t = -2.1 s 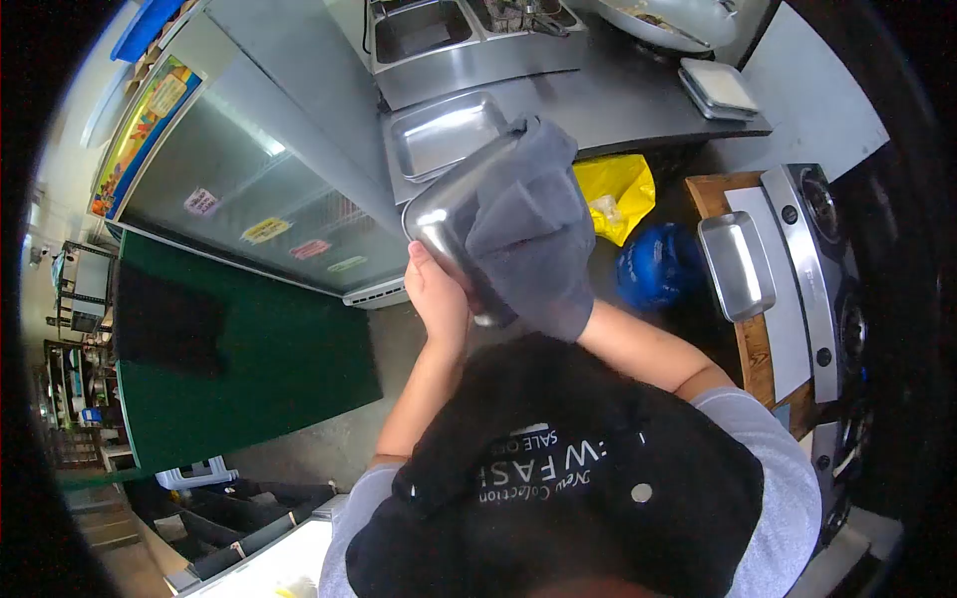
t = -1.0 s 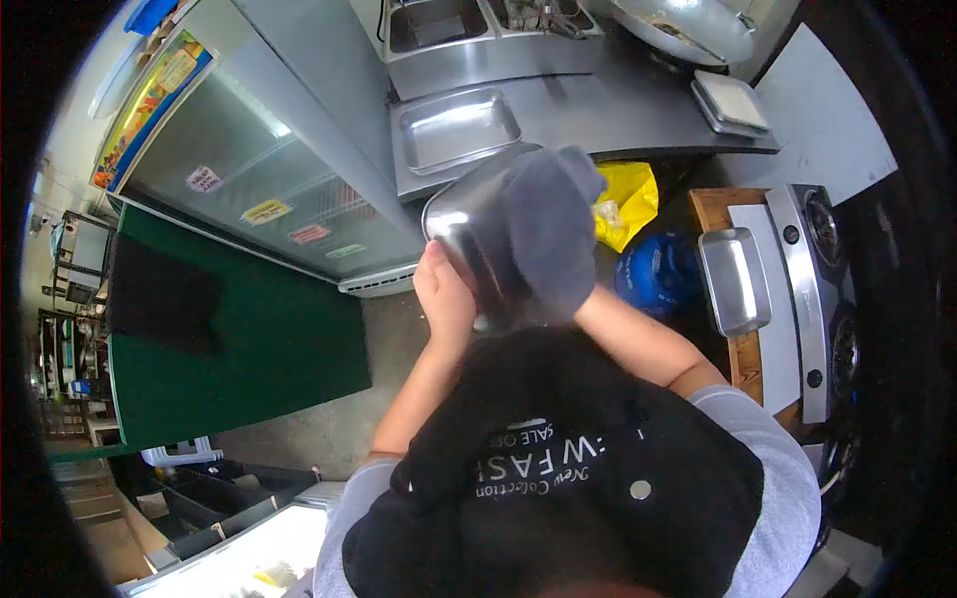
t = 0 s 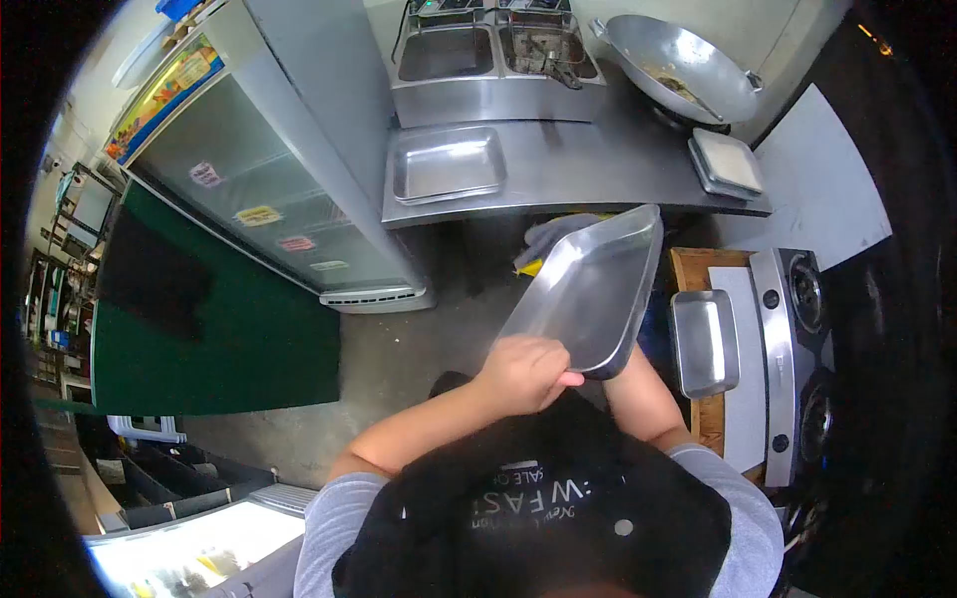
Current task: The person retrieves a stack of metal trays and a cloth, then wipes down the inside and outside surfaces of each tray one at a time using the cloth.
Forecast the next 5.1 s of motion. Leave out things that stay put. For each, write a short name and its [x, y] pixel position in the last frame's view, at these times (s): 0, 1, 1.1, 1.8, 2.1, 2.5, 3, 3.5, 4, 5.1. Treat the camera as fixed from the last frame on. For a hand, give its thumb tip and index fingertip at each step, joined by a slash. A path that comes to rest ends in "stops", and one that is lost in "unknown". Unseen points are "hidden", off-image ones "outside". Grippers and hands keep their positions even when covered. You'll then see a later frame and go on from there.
rectangular steel tray: [586, 293] [584, 308] [574, 305] [451, 149] [446, 155] [449, 165] stops
gray cloth: [553, 236] [683, 320] [680, 296] [533, 179] [514, 175] [513, 180] [561, 231] [699, 397] [755, 458] [760, 447]
rectangular steel tray: [704, 342] [704, 342] [704, 342] [704, 342] [704, 342] [704, 342] [704, 342] [704, 342] [703, 345] [734, 311]
left hand: [585, 375]/[555, 365] [578, 379]/[564, 359] [554, 371]/[544, 345] [401, 176]/[400, 169] [400, 178]/[397, 176] [400, 185]/[391, 172] [447, 199]/[450, 172] [667, 297]/[676, 289] [690, 292]/[687, 287] [707, 280]/[707, 267]
right hand: [559, 263]/[560, 242] [632, 315]/[647, 276] [635, 286]/[638, 257] [520, 153]/[521, 144] [506, 149]/[512, 143] [498, 171]/[507, 153] [554, 215]/[555, 201] [689, 371]/[695, 364] [748, 439]/[760, 435] [756, 424]/[770, 413]

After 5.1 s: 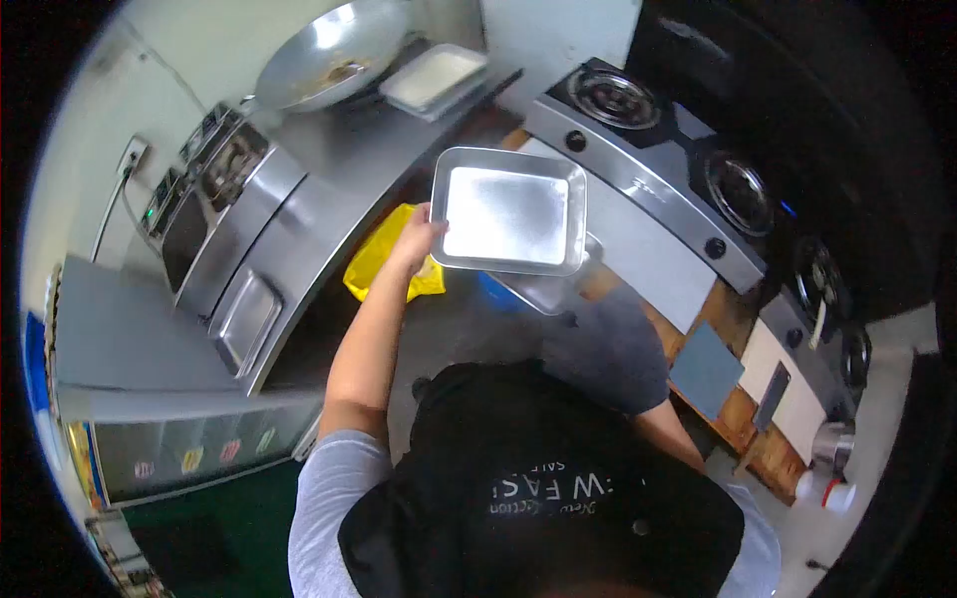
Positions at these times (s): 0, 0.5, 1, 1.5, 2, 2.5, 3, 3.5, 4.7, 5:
gray cloth: [606, 348] [371, 383] [282, 445] [273, 440] [284, 409] [325, 372] [345, 382] [333, 416] [232, 416] [256, 420]
rectangular steel tray: [508, 211] [361, 336] [266, 432] [258, 447] [273, 417] [291, 418] [308, 411] [298, 409] [290, 441] [305, 443]
left hand: [447, 220]/[445, 205] [305, 361]/[325, 345] [254, 459]/[252, 445] [248, 475]/[244, 458] [257, 450]/[253, 432] [278, 444]/[268, 426] [302, 445]/[278, 432] [295, 442]/[266, 429] [278, 482]/[258, 451] [292, 490]/[273, 455]
right hand: [577, 330]/[586, 303] [359, 393]/[344, 355] [268, 467]/[257, 452] [261, 463]/[255, 453] [265, 428]/[254, 416] [293, 364]/[290, 365] [337, 395]/[328, 381] [324, 430]/[315, 426] [227, 436]/[210, 421] [245, 432]/[239, 426]

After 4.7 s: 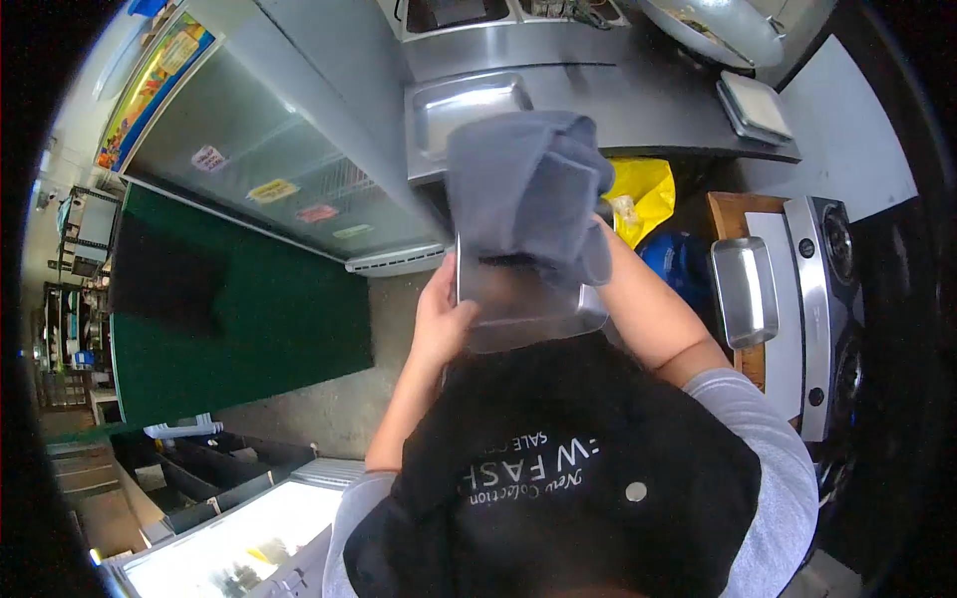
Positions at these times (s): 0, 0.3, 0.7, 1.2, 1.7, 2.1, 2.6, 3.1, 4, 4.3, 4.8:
gray cloth: [529, 194] [518, 219] [594, 238] [554, 211] [609, 226] [596, 284] [599, 221] [584, 288] [513, 209] [547, 199] [584, 285]
rectangular steel tray: [529, 272] [537, 286] [543, 271] [564, 273] [552, 281] [525, 272] [528, 269] [494, 272] [554, 292] [525, 259] [506, 276]
left hand: [471, 303]/[473, 251] [479, 325]/[486, 269] [483, 316]/[480, 262] [500, 223]/[509, 200] [480, 274]/[478, 221] [458, 286]/[450, 232] [459, 280]/[455, 225] [434, 309]/[414, 253] [507, 261]/[496, 230] [457, 254]/[465, 209] [449, 291]/[440, 240]
right hand: [488, 207]/[476, 170] [485, 219]/[477, 206] [559, 216]/[562, 206] [518, 218]/[514, 205] [586, 215]/[586, 197] [585, 270]/[588, 251] [574, 170]/[581, 154] [565, 251]/[560, 240] [500, 228]/[486, 204] [526, 193]/[514, 175] [564, 265]/[561, 248]

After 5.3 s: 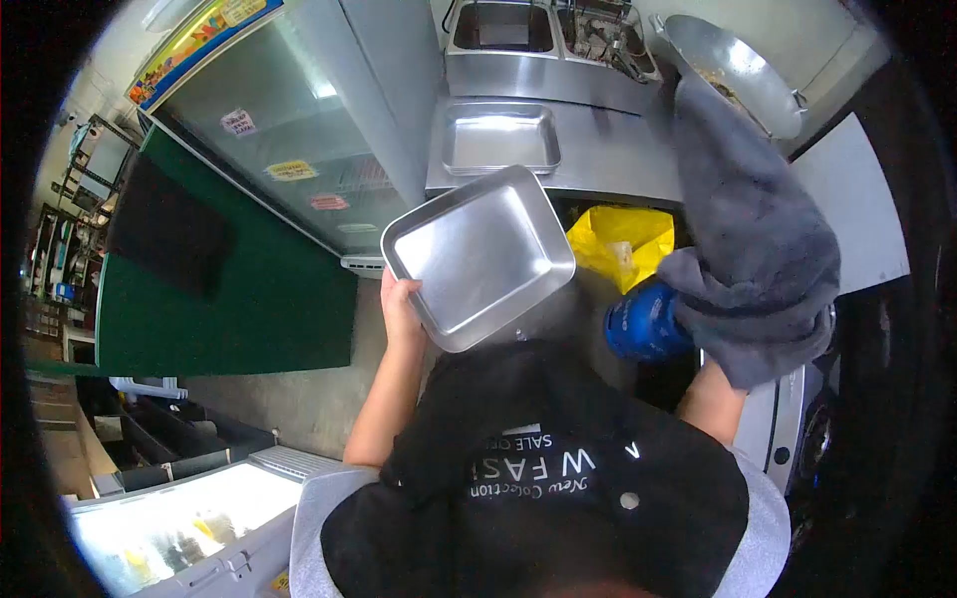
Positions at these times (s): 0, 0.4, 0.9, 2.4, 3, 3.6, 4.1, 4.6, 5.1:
gray cloth: [751, 254] [612, 297] [524, 285] [525, 255] [518, 270] [496, 316] [603, 305] [702, 213] [613, 259]
rectangular steel tray: [477, 259] [483, 270] [512, 260] [495, 244] [459, 245] [525, 220] [538, 260] [463, 218] [442, 274]
left hand: [414, 282]/[411, 243] [414, 275]/[419, 250] [450, 263]/[440, 233] [458, 260]/[437, 227] [417, 259]/[386, 210] [501, 223]/[479, 183] [447, 237]/[469, 246] [368, 241]/[385, 224] [374, 277]/[386, 268]
right hand: [737, 236]/[743, 209] [601, 259]/[608, 221] [487, 263]/[485, 233] [510, 203]/[511, 183] [496, 251]/[499, 242] [459, 294]/[458, 270] [607, 261]/[620, 252] [725, 184]/[702, 162] [616, 222]/[630, 192]

